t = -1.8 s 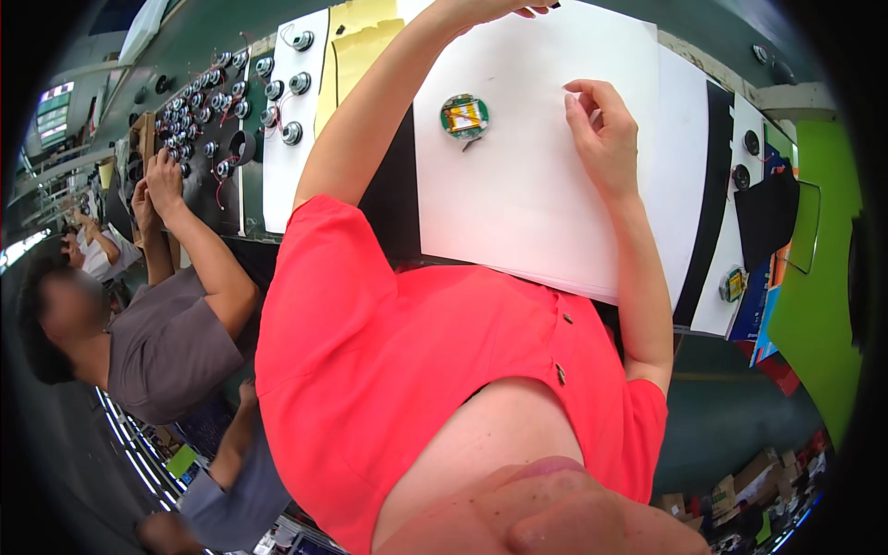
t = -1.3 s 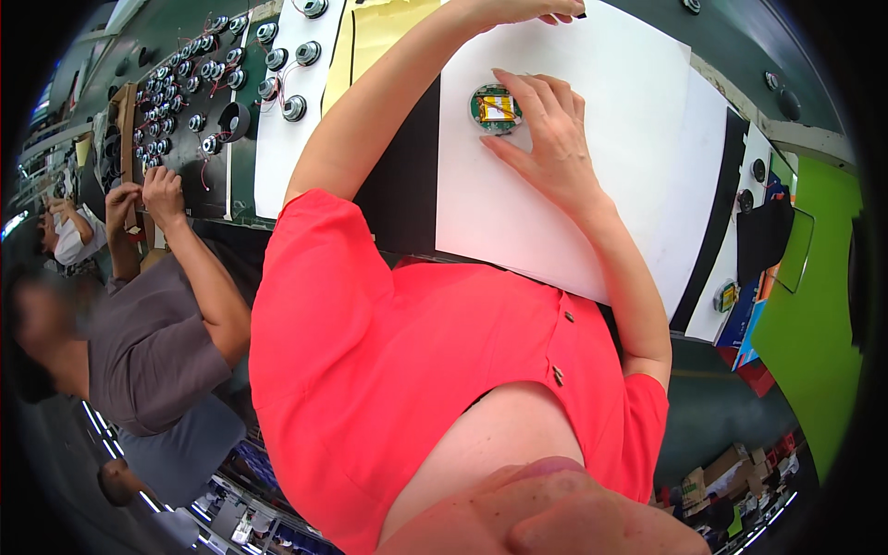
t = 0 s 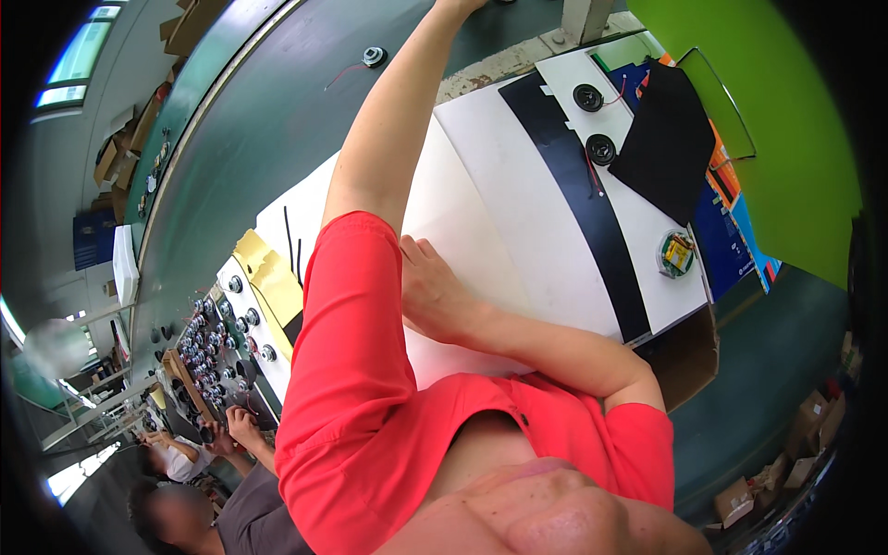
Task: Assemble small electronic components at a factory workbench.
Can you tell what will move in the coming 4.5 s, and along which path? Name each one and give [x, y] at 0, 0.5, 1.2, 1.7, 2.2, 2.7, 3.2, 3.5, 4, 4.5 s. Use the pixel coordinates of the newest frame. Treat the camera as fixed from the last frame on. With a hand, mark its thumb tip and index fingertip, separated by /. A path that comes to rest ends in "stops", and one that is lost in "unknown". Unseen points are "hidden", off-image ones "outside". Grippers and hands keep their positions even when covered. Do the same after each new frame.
round green circuit board with yellow battery: hidden hidden [373, 278] [355, 288] [363, 300] [358, 305] [353, 304] [352, 304] [346, 298] [345, 293]
left hand: outside outside [338, 238]/[371, 236] [333, 291]/[360, 262] [354, 296]/[366, 267] [349, 293]/[364, 269] [351, 294]/[359, 283] [349, 292]/[358, 283] [330, 293]/[349, 272] [327, 292]/[357, 274]
right hand: [396, 288]/[392, 277] [389, 299]/[384, 290] [389, 288]/[362, 224] [385, 289]/[387, 282] [370, 286]/[368, 280] [364, 293]/[368, 289] [368, 297]/[372, 294] [366, 298]/[370, 294] [359, 295]/[361, 298] [358, 304]/[362, 304]

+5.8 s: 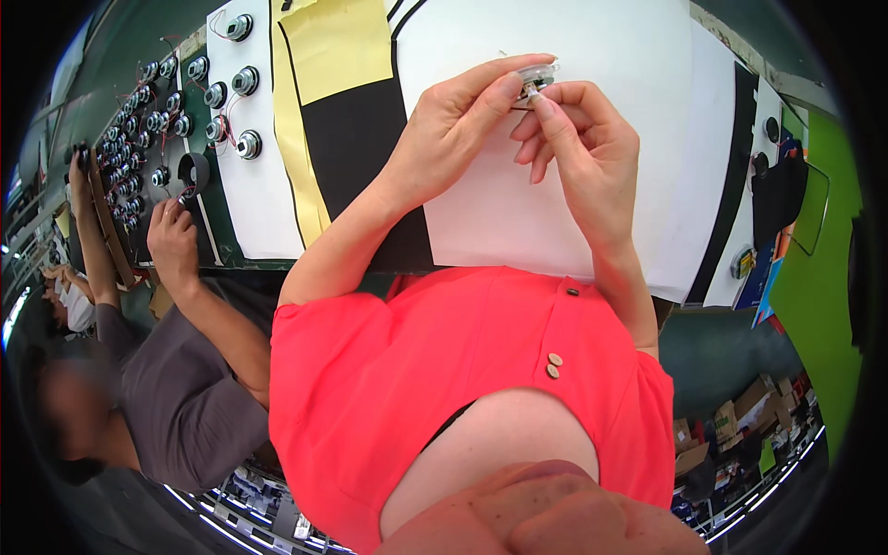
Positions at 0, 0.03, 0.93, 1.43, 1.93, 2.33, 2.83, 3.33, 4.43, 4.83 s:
round green circuit board with yellow battery: [533, 85] [533, 84] [525, 113] [530, 106] [528, 116] [522, 121] [519, 125] [536, 124] [541, 121] [524, 118]
left hand: [516, 82]/[547, 67] [515, 82]/[546, 66] [508, 76]/[542, 93] [524, 121]/[533, 65] [521, 112]/[544, 73] [512, 100]/[535, 74] [512, 112]/[533, 77] [509, 112]/[523, 75] [525, 112]/[544, 76] [515, 103]/[535, 61]
right hand: [543, 103]/[533, 107] [543, 103]/[533, 107] [556, 99]/[558, 76] [560, 98]/[557, 77] [537, 100]/[543, 77] [539, 103]/[544, 74] [543, 109]/[544, 78] [536, 112]/[539, 83] [554, 101]/[549, 75] [541, 101]/[540, 76]

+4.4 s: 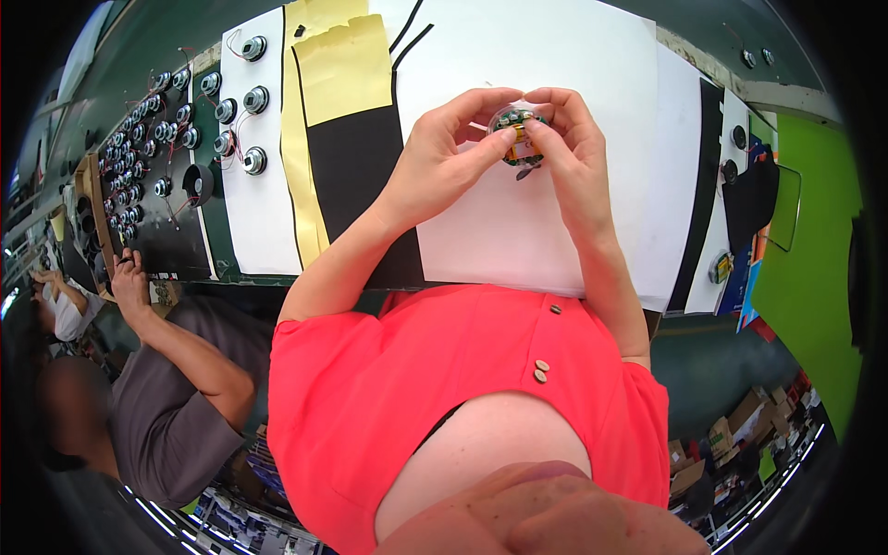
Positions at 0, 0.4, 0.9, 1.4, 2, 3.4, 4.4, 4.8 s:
round green circuit board with yellow battery: [520, 137] [506, 135] outside outside outside stops
small black foam pad: hidden hidden hidden hidden [392, 105] [441, 51] hidden hidden
left hand: [507, 135]/[524, 104] [499, 128]/[516, 90] [359, 88]/[373, 64] [328, 135]/[328, 123] [390, 109]/[387, 100] [432, 52]/[431, 48] [686, 1]/outside outside
right hand: [533, 125]/[529, 102] [522, 125]/[520, 103] outside outside [434, 193]/[412, 170] [430, 193]/[410, 170] [485, 146]/[476, 115] [487, 147]/[478, 116]

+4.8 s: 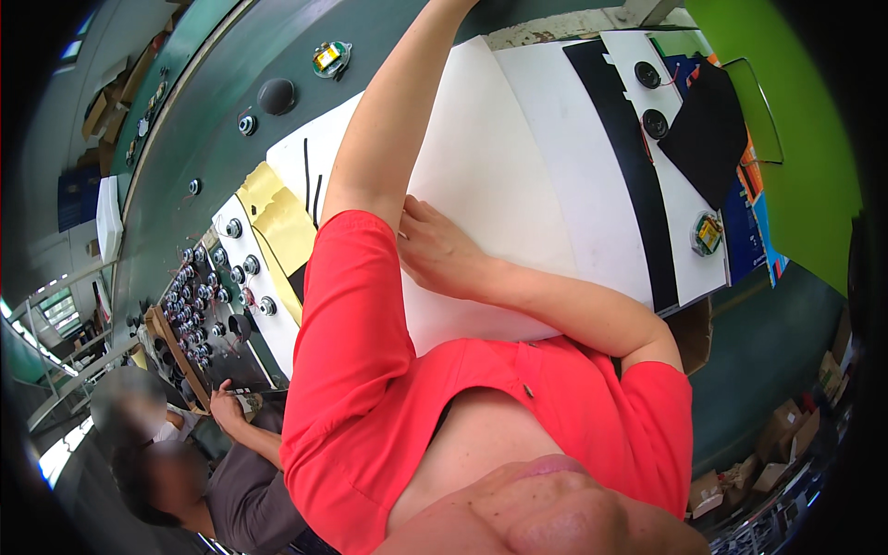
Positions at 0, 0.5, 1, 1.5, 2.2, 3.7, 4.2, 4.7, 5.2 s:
left hand: outside outside [305, 220]/[303, 216] [324, 254]/[321, 247] [313, 238]/[314, 236] outside outside [362, 204]/[372, 197] [372, 224]/[379, 214]
right hand: [405, 247]/[379, 232] [412, 245]/[395, 234] [409, 235]/[390, 229] [409, 238]/[388, 230] [411, 238]/[389, 226] [409, 254]/[393, 240] [410, 242]/[384, 232] [415, 219]/[403, 219] [407, 213]/[401, 214]

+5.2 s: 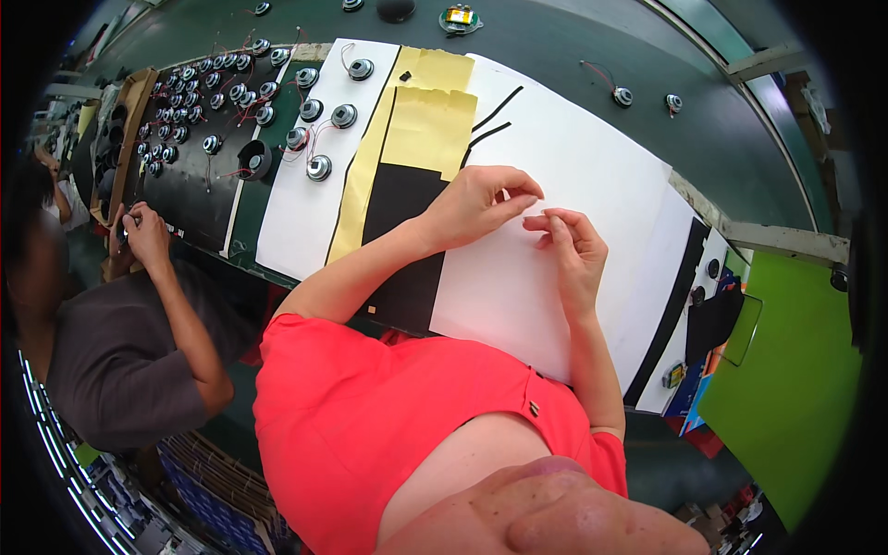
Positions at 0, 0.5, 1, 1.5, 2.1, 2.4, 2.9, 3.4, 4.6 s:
left hand: [529, 201]/[536, 198] [540, 222]/[553, 214] [541, 216]/[549, 213] [536, 223]/[551, 217] [520, 213]/[539, 209] [528, 213]/[534, 206] [537, 217]/[537, 212] [522, 187]/[523, 184] [439, 170]/[431, 170]
right hand: [556, 219]/[544, 214] [558, 216]/[544, 229] [557, 220]/[544, 245] [558, 224]/[543, 254] [549, 217]/[526, 250] [551, 213]/[525, 244] [553, 222]/[525, 243] [542, 227]/[530, 223] [534, 229]/[522, 240]

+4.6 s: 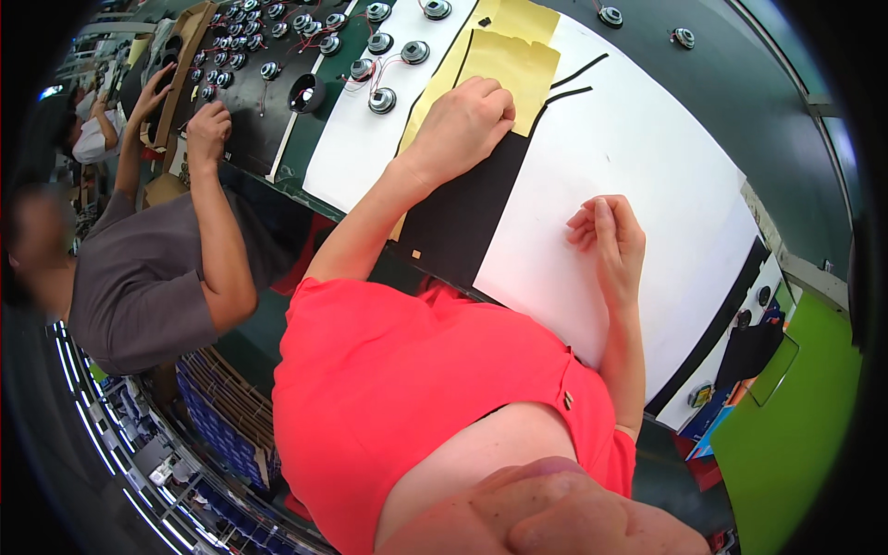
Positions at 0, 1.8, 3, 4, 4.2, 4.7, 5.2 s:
left hand: [509, 122]/[501, 121] [537, 109]/[530, 107] [586, 127]/[587, 123] [590, 118]/[593, 122] [591, 119]/[594, 124] [585, 118]/[587, 121] [582, 104]/[580, 105]
right hand: [600, 203]/[585, 211] [600, 201]/[581, 206] [579, 204]/[570, 200] [607, 163]/[611, 165] [629, 169]/[627, 171] [663, 238]/[660, 236] [614, 371]/[610, 367]

